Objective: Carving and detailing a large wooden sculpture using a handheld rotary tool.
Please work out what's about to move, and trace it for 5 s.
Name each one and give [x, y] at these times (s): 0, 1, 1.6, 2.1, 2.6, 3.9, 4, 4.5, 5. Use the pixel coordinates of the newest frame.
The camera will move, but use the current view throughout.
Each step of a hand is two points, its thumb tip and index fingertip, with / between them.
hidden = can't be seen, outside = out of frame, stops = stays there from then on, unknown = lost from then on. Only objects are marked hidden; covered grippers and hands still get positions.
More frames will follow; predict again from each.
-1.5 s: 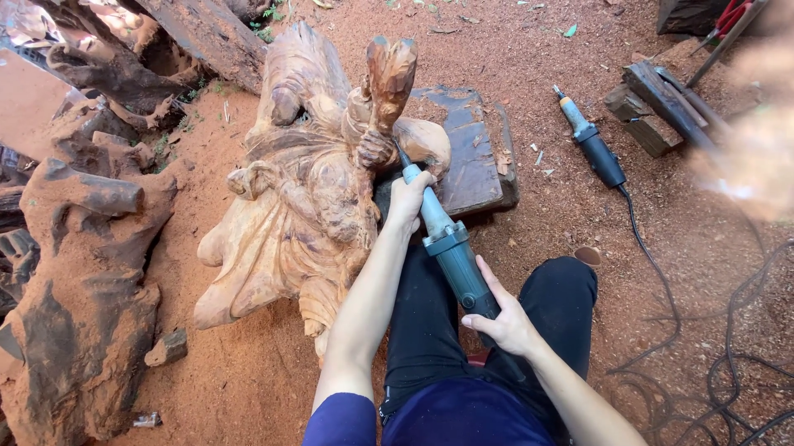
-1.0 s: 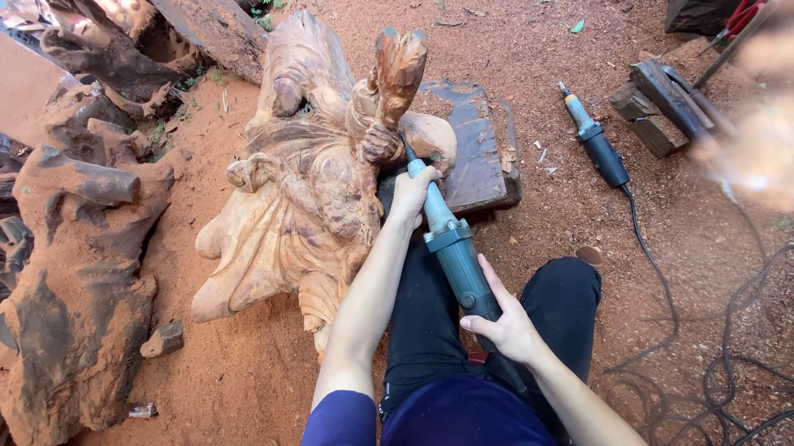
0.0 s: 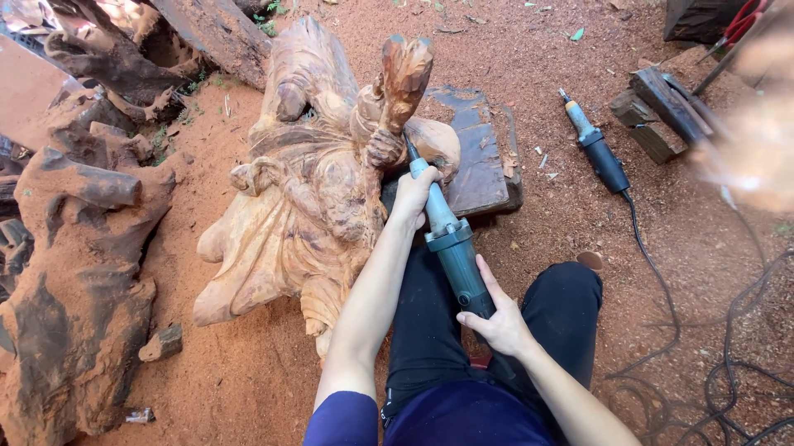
large teal rotary grinder: [452, 243] [449, 244] [451, 246] [447, 238] [449, 240] [457, 261] [452, 256] [453, 255] [464, 267]
left hand: [445, 176]/[439, 183] [440, 178]/[434, 182] [445, 179]/[440, 184] [443, 173]/[440, 180] [439, 174]/[436, 179] [428, 195]/[428, 190] [421, 188]/[417, 189] [421, 190]/[419, 189] [428, 201]/[432, 194]
right hand: [460, 318]/[478, 259] [457, 317]/[477, 257] [455, 320]/[476, 258] [454, 313]/[472, 253] [458, 309]/[475, 251] [487, 339]/[492, 268] [480, 333]/[487, 261] [480, 332]/[487, 257] [492, 346]/[504, 274]

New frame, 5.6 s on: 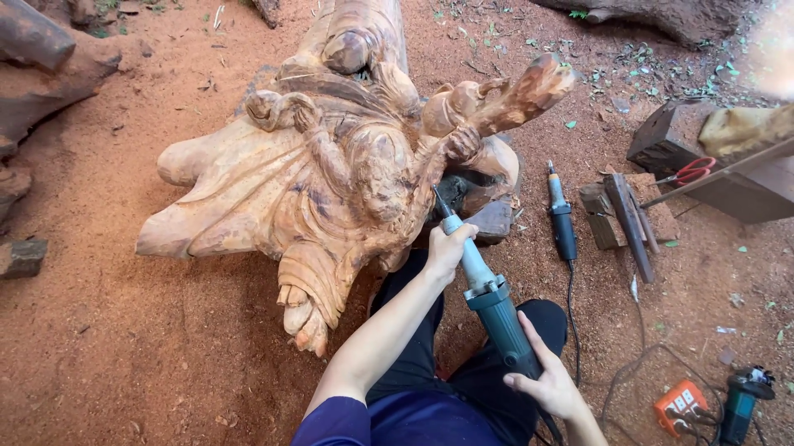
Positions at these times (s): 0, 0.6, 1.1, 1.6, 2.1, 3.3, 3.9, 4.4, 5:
large teal rotary grinder: [490, 299] [483, 301] [479, 301] [475, 309] [472, 304] [469, 294] [508, 283] [503, 265] [499, 264]
left hand: [475, 230]/[468, 235] [474, 232]/[461, 228] [471, 230]/[457, 224] [475, 240]/[449, 226] [474, 231]/[458, 231] [468, 221]/[456, 228] [519, 212]/[504, 217] [512, 198]/[505, 206] [512, 202]/[508, 208]
right hand: [506, 379]/[521, 314] [494, 380]/[510, 317] [488, 380]/[504, 317] [480, 388]/[500, 326] [473, 382]/[495, 319] [473, 370]/[492, 309] [501, 357]/[530, 306] [497, 336]/[526, 285] [486, 336]/[517, 284]

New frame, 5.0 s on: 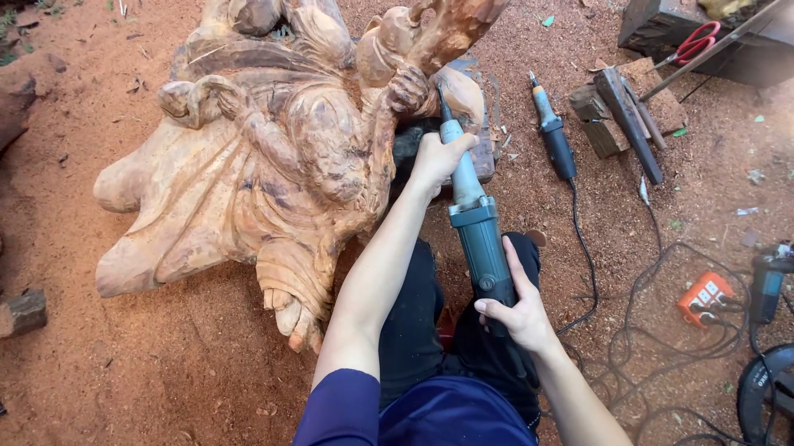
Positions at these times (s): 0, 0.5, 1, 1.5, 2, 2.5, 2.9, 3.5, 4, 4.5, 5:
large teal rotary grinder: [475, 221] [472, 226] [470, 231] [472, 238] stops
left hand: [477, 145]/[474, 154] [472, 149]/[463, 161] [470, 153]/[460, 166] [469, 160]/[460, 172] [467, 163]/[453, 175] [456, 166]/[464, 160] [464, 157]/[454, 163] [457, 162]/[456, 172] [451, 163]/[459, 160] [456, 162]/[458, 171] [458, 167]/[449, 174]
right hand: [474, 303]/[499, 238] [476, 310]/[504, 244] [473, 314]/[501, 248] [477, 321]/[503, 255] [481, 323]/[504, 257] [501, 319]/[514, 250] [500, 311]/[509, 242] [502, 315]/[511, 246] [501, 314]/[512, 245] [497, 313]/[511, 247] [491, 312]/[505, 247]

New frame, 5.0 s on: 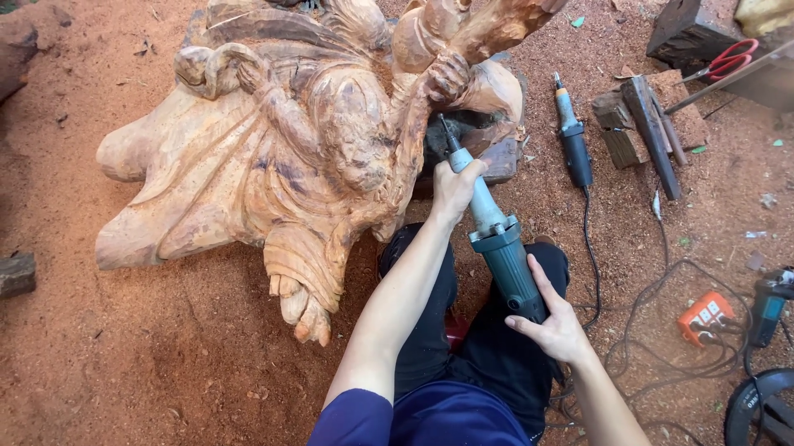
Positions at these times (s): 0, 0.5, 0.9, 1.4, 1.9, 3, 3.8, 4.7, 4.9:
left hand: [487, 166]/[476, 172] [483, 165]/[489, 159] [487, 163]/[474, 178] [482, 167]/[488, 163] [489, 169]/[476, 176] [493, 168]/[481, 176] [511, 166]/[499, 172] [500, 164]/[486, 169] [505, 167]/[493, 171]
right hand: [507, 320]/[527, 254] [508, 320]/[530, 257] [510, 322]/[533, 258] [506, 321]/[529, 256] [504, 322]/[528, 259] [511, 323]/[535, 256] [515, 328]/[544, 264] [522, 324]/[543, 250] [519, 326]/[545, 256]

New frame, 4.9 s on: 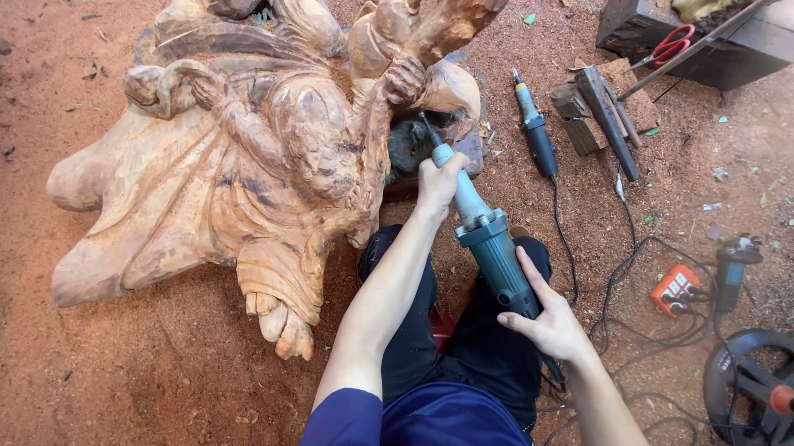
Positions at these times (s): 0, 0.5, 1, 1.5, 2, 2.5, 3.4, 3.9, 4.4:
large teal rotary grinder: [485, 235] [483, 236] [483, 240] [482, 240] [485, 241] [486, 245] [486, 242] [493, 272] [476, 277]
left hand: [471, 161]/[460, 167] [470, 161]/[461, 167] [468, 164]/[461, 171] [470, 163]/[462, 168] [475, 163]/[464, 171] [479, 167]/[472, 172] [485, 161]/[474, 168] [525, 210]/[519, 211] [504, 208]/[503, 204]
right hand: [499, 316]/[517, 245] [495, 317]/[515, 247] [492, 323]/[516, 255] [490, 323]/[515, 256] [488, 325]/[517, 258] [488, 329]/[518, 263] [482, 325]/[515, 262] [477, 348]/[513, 293] [462, 346]/[495, 288]

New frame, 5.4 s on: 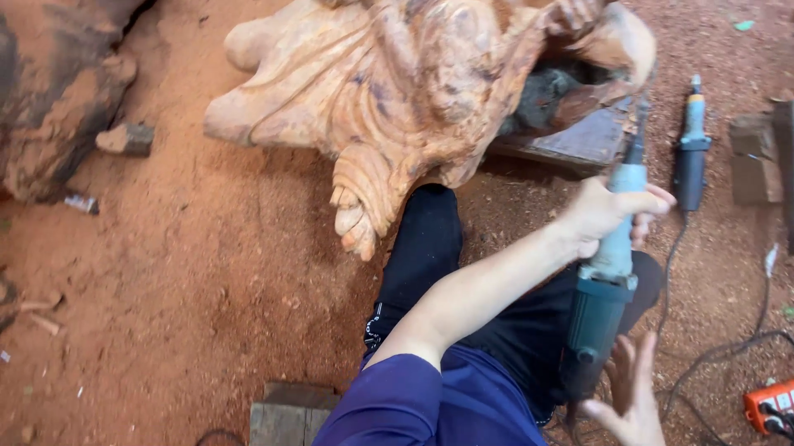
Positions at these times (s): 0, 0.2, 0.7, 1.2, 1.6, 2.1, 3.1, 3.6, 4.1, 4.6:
large teal rotary grinder: [605, 280] [611, 303] [647, 270] [664, 299] [653, 287] [655, 285] [639, 275] [651, 253] [624, 257] [728, 241]
large carved wooden sculpture: [416, 43] [416, 43] [416, 43] [409, 63] [405, 64] [415, 52] [460, 54] [470, 51] [464, 56] [437, 31]
left hand: [666, 207]/[670, 202] [681, 235]/[673, 226] [399, 237]/[385, 227] [328, 201]/[343, 203] [339, 190]/[350, 194] [342, 189]/[358, 196] [416, 213]/[419, 213] [421, 222]/[433, 226] [422, 222]/[435, 221] [420, 214]/[435, 214]
right hand: [589, 402]/[654, 335] [582, 346]/[580, 310] [655, 315]/[614, 259] [690, 325]/[659, 260] [681, 313]/[647, 253] [678, 310]/[646, 255] [658, 302]/[632, 242] [667, 274]/[651, 222] [659, 278]/[619, 221] [732, 255]/[704, 223]

